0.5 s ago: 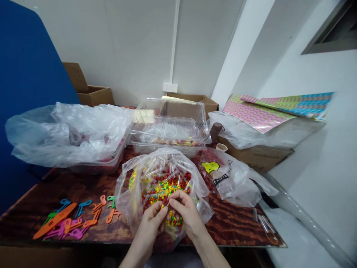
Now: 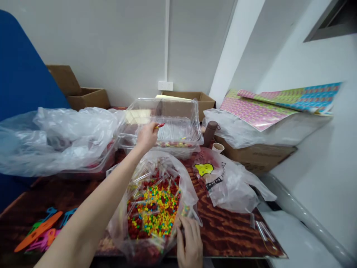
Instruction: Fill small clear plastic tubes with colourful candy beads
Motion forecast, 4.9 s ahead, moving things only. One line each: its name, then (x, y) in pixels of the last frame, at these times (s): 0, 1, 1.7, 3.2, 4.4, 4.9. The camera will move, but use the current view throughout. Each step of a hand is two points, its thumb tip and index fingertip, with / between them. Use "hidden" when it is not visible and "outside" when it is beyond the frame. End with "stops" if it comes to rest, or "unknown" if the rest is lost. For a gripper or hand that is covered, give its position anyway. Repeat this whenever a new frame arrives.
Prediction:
left hand: (156, 130)/(159, 127) (138, 210)/(140, 217) (146, 216)/(148, 217) (143, 226)/(145, 226) (154, 219)/(156, 215) (156, 224)/(159, 223)
right hand: (181, 230)/(178, 217) (175, 228)/(170, 220) (157, 204)/(155, 200) (169, 219)/(165, 217) (172, 219)/(168, 219) (169, 206)/(165, 209)

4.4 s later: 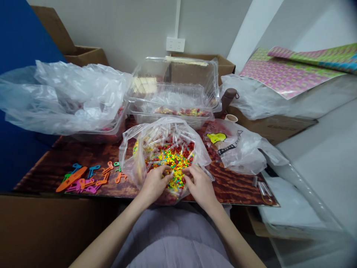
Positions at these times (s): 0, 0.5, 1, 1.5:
left hand: (171, 175)/(172, 172) (172, 179)/(174, 179) (173, 175)/(175, 175) (174, 177)/(173, 173)
right hand: (187, 176)/(184, 175) (183, 166)/(179, 169) (182, 166)/(179, 165) (181, 171)/(178, 170)

